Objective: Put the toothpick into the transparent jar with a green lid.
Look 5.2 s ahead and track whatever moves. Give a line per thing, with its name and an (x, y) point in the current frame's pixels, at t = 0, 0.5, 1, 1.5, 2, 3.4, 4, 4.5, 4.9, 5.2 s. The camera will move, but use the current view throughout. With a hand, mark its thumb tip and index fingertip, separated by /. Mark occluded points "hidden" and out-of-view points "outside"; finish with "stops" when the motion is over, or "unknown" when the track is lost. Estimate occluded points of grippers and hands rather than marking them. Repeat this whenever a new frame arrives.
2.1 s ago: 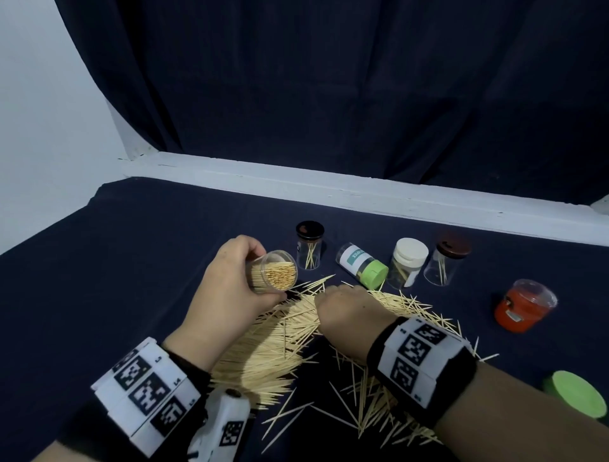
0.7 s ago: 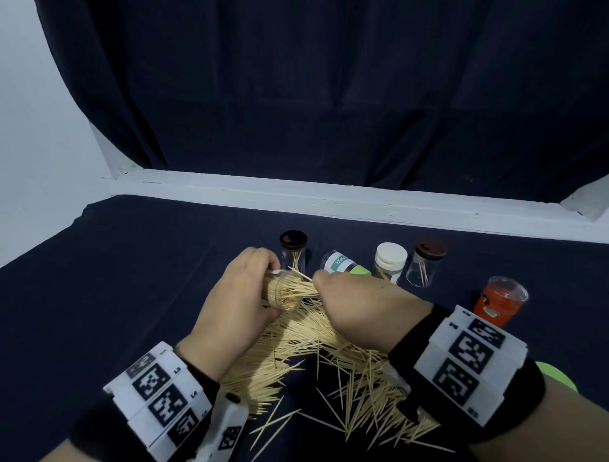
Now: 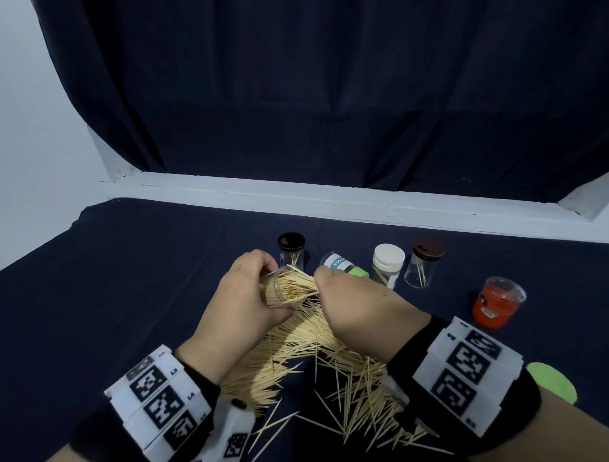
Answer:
transparent toothpick jar: (281, 289) (291, 291) (293, 296) (295, 292) (297, 300) (301, 287) (291, 283) (293, 283) (289, 284) (208, 289)
left hand: (296, 312)/(280, 275) (302, 313)/(294, 278) (307, 325)/(293, 284) (312, 321)/(295, 282) (315, 329)/(305, 287) (324, 315)/(301, 271) (310, 302)/(297, 265) (311, 303)/(301, 268) (300, 309)/(287, 270) (226, 316)/(205, 277)
right hand: (335, 293)/(321, 288) (330, 297)/(316, 278) (306, 294)/(306, 283) (314, 283)/(313, 274) (312, 285)/(303, 289) (321, 260)/(315, 254) (302, 283)/(299, 276) (299, 288)/(296, 291) (328, 279)/(322, 279) (274, 354)/(275, 319)

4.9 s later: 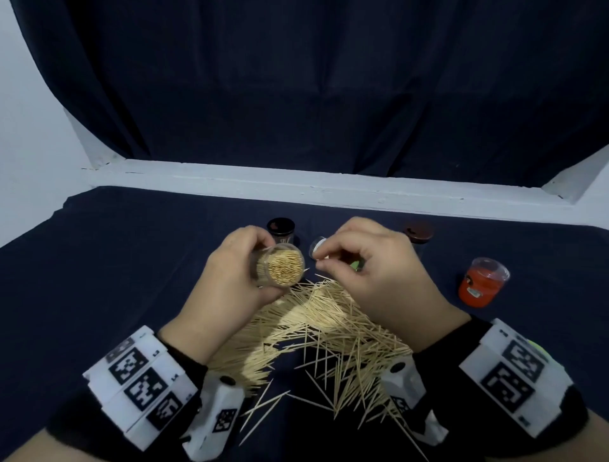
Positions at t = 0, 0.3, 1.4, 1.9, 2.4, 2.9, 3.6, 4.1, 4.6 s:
transparent toothpick jar: (279, 266) (196, 272) (181, 290) (208, 283) (230, 293) (228, 286) (227, 282) (235, 289) (232, 282)
bunch of wooden toothpicks: hidden hidden (248, 300) (237, 272) (234, 281) (250, 267) (252, 268) (245, 274) (243, 273)
left hand: (290, 290)/(276, 252) (215, 299)/(193, 260) (198, 317)/(177, 280) (219, 310)/(204, 270) (239, 316)/(230, 276) (241, 313)/(228, 272) (242, 307)/(225, 268) (252, 315)/(238, 272) (247, 309)/(231, 271)
right hand: (317, 259)/(311, 258) (264, 335)/(265, 302) (264, 310)/(262, 310) (258, 273)/(261, 276) (255, 279)/(245, 270) (242, 278)/(240, 259) (249, 286)/(236, 245) (247, 269)/(238, 266) (258, 266)/(246, 263)

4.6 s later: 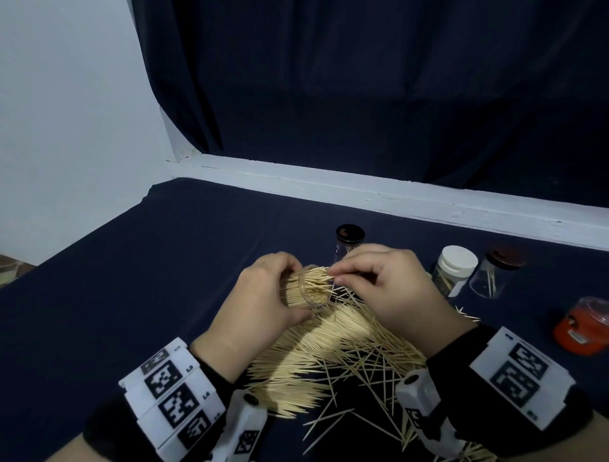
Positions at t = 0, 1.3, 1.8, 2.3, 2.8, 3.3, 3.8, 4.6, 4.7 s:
left hand: (318, 317)/(306, 276) (317, 319)/(305, 275) (319, 320)/(307, 276) (321, 313)/(302, 269) (322, 311)/(301, 267) (322, 313)/(305, 270) (320, 309)/(304, 269) (315, 305)/(309, 262) (314, 303)/(309, 260)
right hand: (334, 276)/(324, 272) (321, 284)/(322, 278) (319, 285)/(319, 274) (311, 286)/(312, 272) (314, 293)/(318, 263) (318, 285)/(316, 268) (312, 282)/(301, 278) (316, 281)/(309, 274) (318, 278)/(314, 277)

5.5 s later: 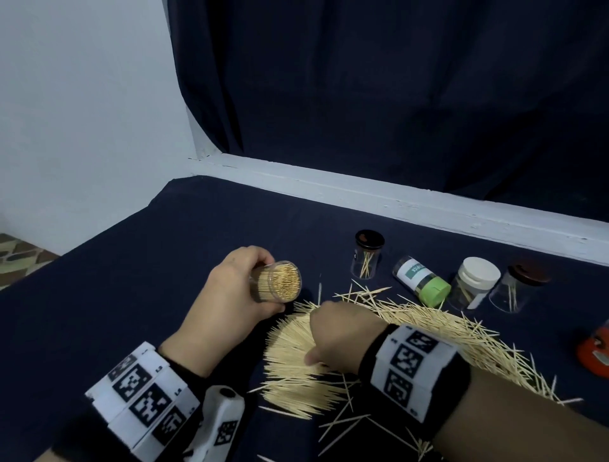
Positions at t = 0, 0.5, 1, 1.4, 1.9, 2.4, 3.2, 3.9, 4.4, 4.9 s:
transparent toothpick jar: (275, 283) (281, 284) (292, 285) (297, 282) (313, 292) (316, 291) (313, 293) (317, 291) (320, 293) (316, 281)
bunch of wooden toothpicks: hidden (328, 312) (340, 264) (322, 276) (330, 289) (344, 279) (345, 288) (341, 286) (342, 290) (336, 275)
left hand: (284, 310)/(276, 270) (290, 312)/(283, 272) (299, 314)/(293, 276) (305, 311)/(298, 272) (315, 317)/(317, 273) (323, 322)/(323, 277) (317, 321)/(324, 279) (325, 322)/(323, 280) (328, 324)/(327, 280) (329, 311)/(317, 269)
right hand: (305, 350)/(322, 335) (328, 318)/(336, 317) (346, 276)/(352, 286) (342, 286)/(343, 294) (346, 299)/(330, 277) (323, 288)/(325, 265) (334, 286)/(333, 282) (348, 283)/(344, 275) (342, 282)/(339, 276) (350, 280)/(353, 265)

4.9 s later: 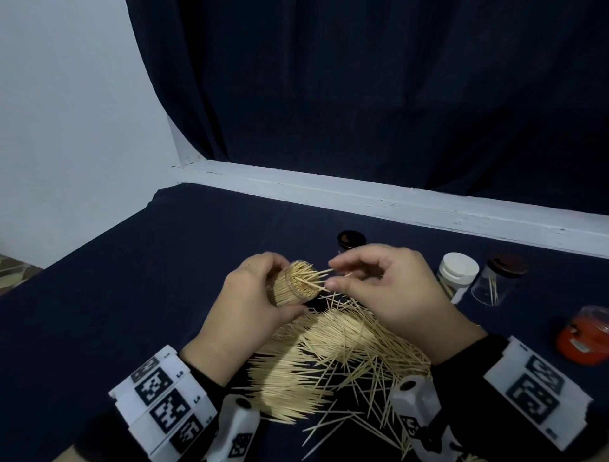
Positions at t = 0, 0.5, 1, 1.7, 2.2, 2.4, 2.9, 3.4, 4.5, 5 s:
transparent toothpick jar: (294, 285) (303, 289) (299, 287) (300, 283) (294, 283) (294, 283) (295, 283) (295, 286) (360, 289) (502, 315)
left hand: (308, 313)/(295, 273) (321, 319)/(304, 276) (317, 315)/(300, 274) (319, 310)/(301, 270) (315, 308)/(296, 267) (315, 307)/(299, 268) (316, 310)/(296, 269) (314, 312)/(298, 270) (389, 324)/(362, 272) (538, 348)/(507, 289)
right hand: (325, 282)/(327, 267) (332, 271)/(329, 262) (356, 249)/(352, 241) (336, 288)/(301, 261) (330, 295)/(296, 264) (322, 299)/(292, 274) (339, 287)/(307, 267) (329, 289)/(304, 271) (462, 274)/(438, 259) outside

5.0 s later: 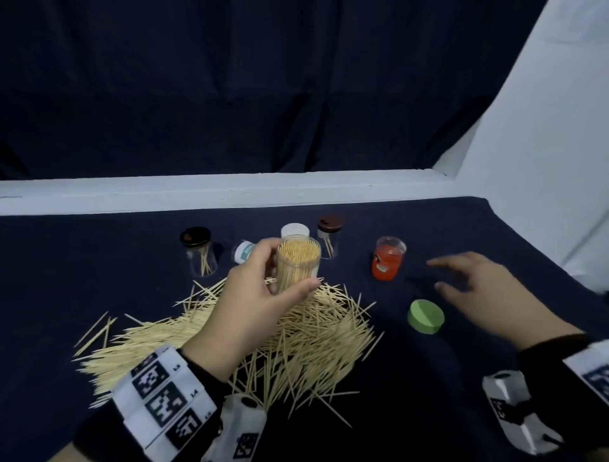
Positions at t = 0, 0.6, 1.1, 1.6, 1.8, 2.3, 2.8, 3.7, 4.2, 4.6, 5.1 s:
transparent toothpick jar: (298, 266) (319, 261) (311, 268) (309, 273) (306, 277) (303, 271) (302, 270) (309, 271) (312, 269) (370, 273) (426, 291)
green jar lid: (425, 316) (419, 313) (349, 231) (326, 240) (322, 245) (331, 247) (328, 248) (333, 250) (336, 250) (393, 249) (435, 269)
left hand: (320, 282)/(300, 244) (338, 275)/(328, 247) (329, 269)/(329, 249) (309, 263)/(314, 261) (312, 267)/(315, 264) (323, 287)/(312, 256) (322, 287)/(309, 251) (332, 288)/(319, 256) (335, 285)/(320, 254) (351, 304)/(340, 260) (319, 342)/(318, 298)
right hand: (435, 286)/(423, 262) (418, 331)/(411, 296) (340, 247)/(332, 205) (324, 257)/(300, 216) (317, 265)/(297, 225) (308, 263)/(313, 242) (314, 268)/(312, 224) (323, 264)/(320, 236) (323, 272)/(325, 237) (368, 271)/(375, 230) (421, 285)/(429, 261)

